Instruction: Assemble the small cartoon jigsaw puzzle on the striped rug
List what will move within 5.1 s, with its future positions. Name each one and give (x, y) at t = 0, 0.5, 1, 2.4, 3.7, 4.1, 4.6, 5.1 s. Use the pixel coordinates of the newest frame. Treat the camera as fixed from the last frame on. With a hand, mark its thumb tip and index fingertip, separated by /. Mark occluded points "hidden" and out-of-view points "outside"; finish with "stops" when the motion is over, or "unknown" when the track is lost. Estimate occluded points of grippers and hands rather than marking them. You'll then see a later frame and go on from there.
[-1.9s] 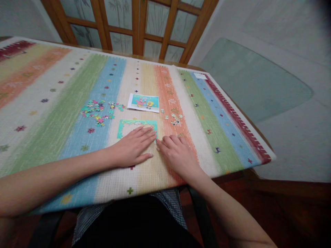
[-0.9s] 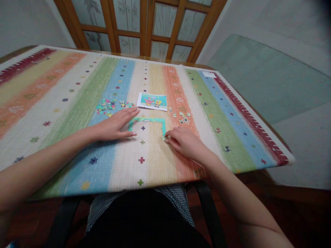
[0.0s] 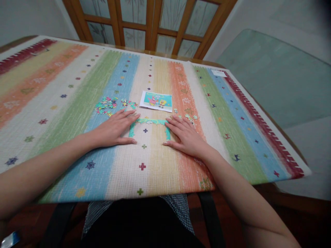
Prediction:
pale green jigsaw piece: (180, 118) (180, 118) (180, 118) (180, 118) (176, 123) (176, 125) (166, 142) (165, 141)
left hand: (137, 142)/(140, 117) (138, 140)/(139, 118) (135, 137)/(140, 117) (133, 147)/(142, 120) (133, 146)/(141, 120) (133, 146)/(142, 119) (152, 162)/(162, 145) (157, 157)/(165, 146)

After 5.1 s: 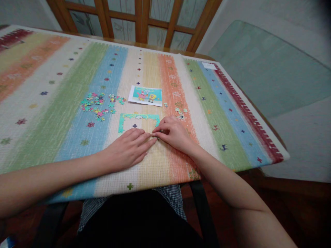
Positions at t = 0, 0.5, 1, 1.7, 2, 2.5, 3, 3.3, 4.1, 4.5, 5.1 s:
cream and green jigsaw piece: (185, 110) (185, 110) (185, 110) (185, 110) (185, 110) (185, 111) (185, 111) (186, 110) (187, 109) (157, 127) (150, 141)
left hand: (147, 151)/(155, 140) (147, 152)/(154, 140) (147, 152)/(156, 139) (148, 153)/(157, 139) (148, 152)/(156, 139) (147, 149)/(157, 137) (129, 126)/(136, 121) (129, 125)/(135, 120) (130, 127)/(136, 122) (134, 132)/(144, 125) (150, 144)/(149, 135)
right hand: (152, 134)/(153, 134) (160, 131)/(158, 133) (160, 134)/(156, 136) (161, 138)/(156, 138) (161, 138)/(156, 138) (180, 112)/(175, 110) (185, 111)/(185, 111) (185, 111)/(186, 110) (185, 108)/(190, 109) (158, 128)/(156, 127) (150, 139)/(151, 133)

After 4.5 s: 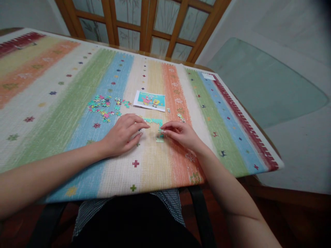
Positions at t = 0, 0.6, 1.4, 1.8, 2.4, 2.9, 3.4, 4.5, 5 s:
cream and green jigsaw piece: (161, 130) (155, 143) (154, 141) (155, 140) (175, 120) (185, 110) hidden hidden (178, 107)
left hand: (140, 134)/(149, 128) (154, 147)/(153, 138) (152, 146)/(149, 138) (154, 146)/(152, 138) (145, 138)/(151, 131) (144, 137)/(149, 131) (143, 137)/(149, 131) (143, 138)/(149, 136) (142, 138)/(150, 136)
right hand: (162, 132)/(160, 130) (155, 141)/(155, 136) (166, 129)/(165, 130) (153, 143)/(157, 147) (171, 109)/(172, 109) (187, 109)/(184, 109) (180, 117)/(180, 116) (182, 112)/(179, 113) (180, 123)/(178, 122)

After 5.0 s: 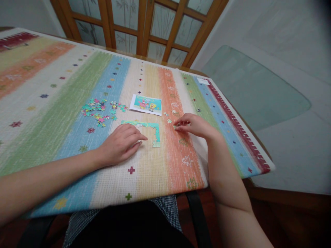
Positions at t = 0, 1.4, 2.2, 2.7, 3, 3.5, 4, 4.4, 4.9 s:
dark-patterned jigsaw piece: (175, 127) (143, 141) (140, 135) (142, 132) (142, 137) (142, 136) (141, 133) (140, 132) (141, 130)
dark-patterned jigsaw piece: (179, 126) (179, 126) (178, 127) (155, 133) (146, 137) (146, 136) (144, 135) (143, 134) (145, 131)
left hand: (138, 143)/(146, 140) (143, 142)/(141, 144) (140, 135)/(142, 137) (142, 131)/(142, 138) (142, 133)/(142, 142) (143, 134)/(142, 142) (141, 130)/(140, 140) (142, 131)/(142, 139) (143, 131)/(138, 141)
right hand: (176, 127)/(174, 126) (151, 135)/(152, 138) (179, 128)/(182, 128) (155, 132)/(153, 131) (147, 138)/(142, 136) (148, 140)/(146, 133) (144, 135)/(149, 134) (143, 134)/(148, 135) (145, 130)/(151, 134)

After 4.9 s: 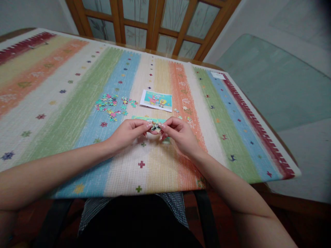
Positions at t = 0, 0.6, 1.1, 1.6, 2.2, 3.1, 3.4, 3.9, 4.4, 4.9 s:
dark-patterned jigsaw piece: (153, 126) (152, 128) (153, 127) (152, 124) (153, 126) (151, 132) (153, 132) (154, 135) (154, 132) (156, 139)
dark-patterned jigsaw piece: (157, 127) (156, 128) (157, 129) (156, 126) (157, 128) (159, 129) (157, 132) (157, 133) (163, 134) (160, 141)
left hand: (155, 126)/(149, 137) (157, 133)/(154, 135) (157, 131)/(154, 135) (156, 126)/(152, 130) (156, 129)/(152, 132) (155, 137)/(154, 135) (157, 136)/(155, 136) (159, 138)/(151, 138) (158, 134)/(154, 138) (161, 141)/(156, 146)
right hand: (157, 126)/(163, 130) (156, 129)/(159, 129) (157, 128)/(160, 130) (157, 127)/(157, 128) (158, 127)/(158, 128) (158, 127)/(160, 129) (155, 130)/(158, 134) (154, 132)/(156, 137) (159, 130)/(164, 135) (156, 139)/(161, 144)

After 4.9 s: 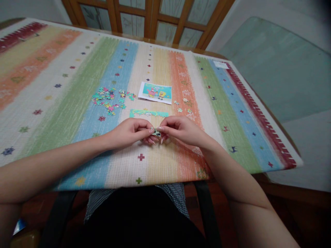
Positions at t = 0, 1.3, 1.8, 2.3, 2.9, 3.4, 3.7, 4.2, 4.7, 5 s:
left hand: (159, 134)/(155, 138) (153, 132)/(152, 136) (154, 133)/(151, 134) (153, 130)/(149, 135) (148, 134)/(153, 132) (148, 135)/(151, 131) (149, 135)/(151, 133) (150, 135)/(149, 131) stops
right hand: (154, 131)/(160, 136) (164, 125)/(162, 124) (160, 136)/(158, 130) (156, 136)/(158, 134) (158, 135)/(159, 132) (155, 134)/(156, 133) (154, 134)/(154, 133) (156, 133)/(157, 132) stops

